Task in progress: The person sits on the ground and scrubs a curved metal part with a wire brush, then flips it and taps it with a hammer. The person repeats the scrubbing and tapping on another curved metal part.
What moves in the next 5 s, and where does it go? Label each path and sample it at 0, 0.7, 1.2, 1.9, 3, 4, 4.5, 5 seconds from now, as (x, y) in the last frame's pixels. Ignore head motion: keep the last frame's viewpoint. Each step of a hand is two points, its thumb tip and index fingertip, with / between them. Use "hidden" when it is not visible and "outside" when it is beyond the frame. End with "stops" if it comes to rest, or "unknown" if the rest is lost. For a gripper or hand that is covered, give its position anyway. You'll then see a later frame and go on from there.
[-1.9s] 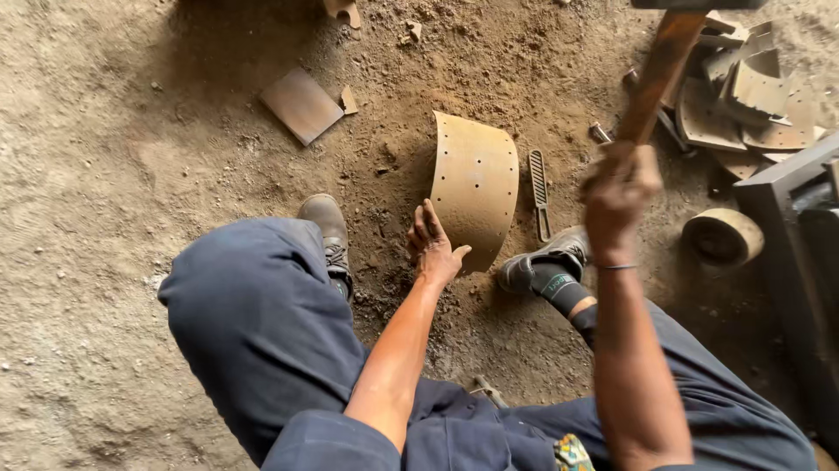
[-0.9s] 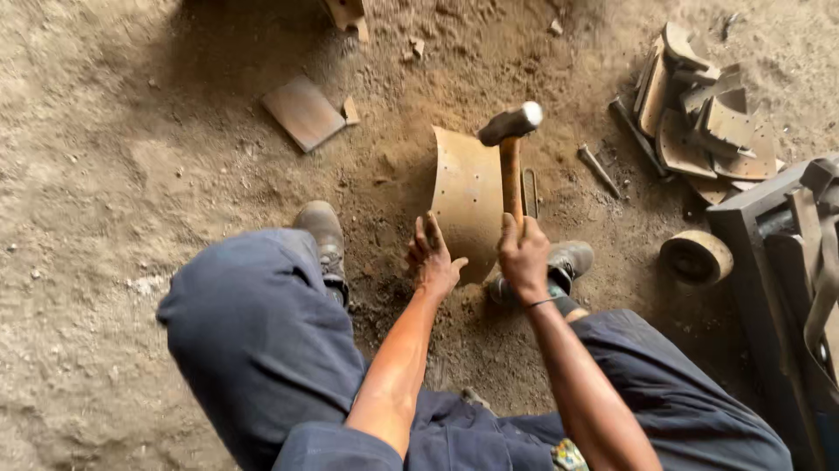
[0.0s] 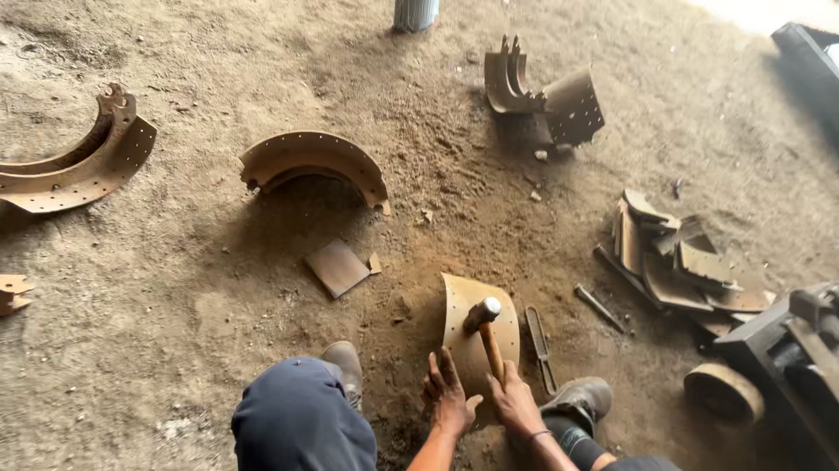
wooden-handled hammer: (488, 336) (537, 286) (488, 307) (467, 321) (541, 349) (496, 419) outside (531, 389)
curved perforated metal brake shoe: (475, 343) (474, 351) (471, 347) (474, 347) (482, 361) (493, 321) (481, 362) (471, 342)
left hand: (480, 398)/(439, 350) (481, 412)/(441, 367) (480, 410)/(443, 360) (481, 403)/(449, 356) (484, 422)/(456, 372) (482, 359)/(471, 319) (471, 374)/(430, 340) (480, 384)/(430, 334)
right hand: (490, 375)/(501, 370) (530, 345)/(530, 343) (488, 324)/(485, 350) (475, 328)/(479, 359) (541, 380)/(551, 362) (498, 420)/(518, 419) outside (552, 437)/(540, 427)

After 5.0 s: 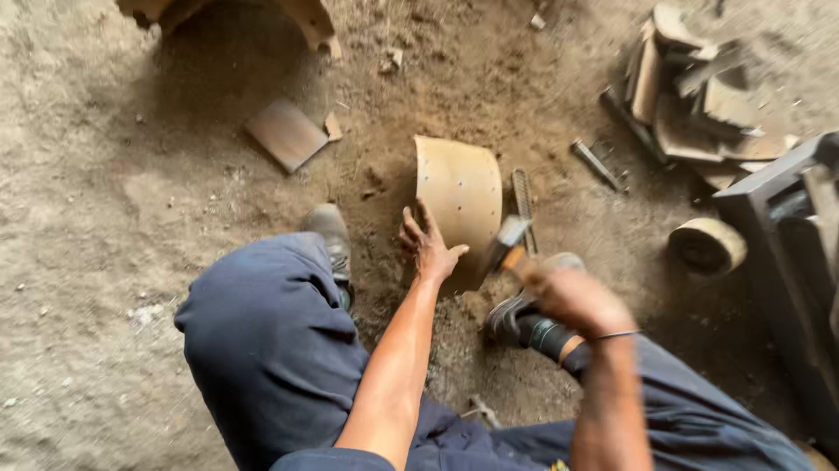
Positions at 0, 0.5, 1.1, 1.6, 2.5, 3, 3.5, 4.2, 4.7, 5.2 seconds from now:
wooden-handled hammer: (518, 260) (488, 146) (482, 151) (515, 158) (484, 159) (529, 200) (590, 238) stops
wire brush: (523, 205) (523, 205) (523, 205) (523, 205) (523, 205) (523, 205) (523, 205) (461, 228) (451, 151) (470, 153)
curved perforated metal brake shoe: (459, 209) (453, 217) (461, 223) (455, 232) (450, 232) (445, 229) (448, 222) (459, 218) (455, 217) (456, 211)
left hand: (464, 251)/(412, 200) (467, 254)/(419, 204) (467, 257)/(422, 204) (461, 262)/(422, 209) (453, 260)/(416, 207) (454, 266)/(417, 212) (455, 265)/(416, 212) (460, 257)/(391, 221) (464, 253)/(406, 223) (465, 256)/(412, 230)
right hand: (533, 307)/(522, 297) (478, 176)/(475, 137) (479, 139)/(475, 115) (509, 206)/(516, 163) (486, 206)/(477, 171) (549, 241)/(541, 208) (529, 251)/(542, 250) (477, 266)/(475, 231) (459, 162)/(453, 155) (477, 179)/(473, 160)

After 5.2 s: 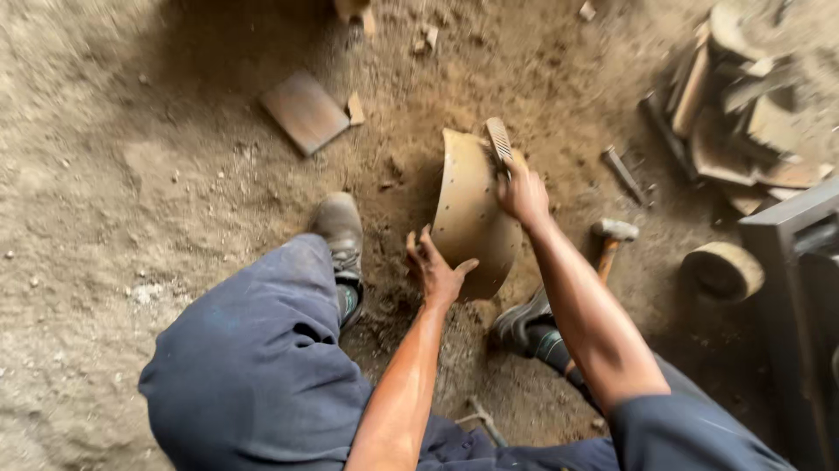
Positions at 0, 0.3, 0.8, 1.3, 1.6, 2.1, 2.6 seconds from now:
wire brush: (502, 150) (492, 208) (511, 203) (521, 186) (521, 208) (488, 175) (484, 175)
right hand: (503, 181)/(504, 159) (497, 261)/(499, 226) (509, 248)/(511, 217) (516, 213)/(515, 192) (526, 242)/(531, 217) (501, 220)/(493, 192) (504, 208)/(499, 191)

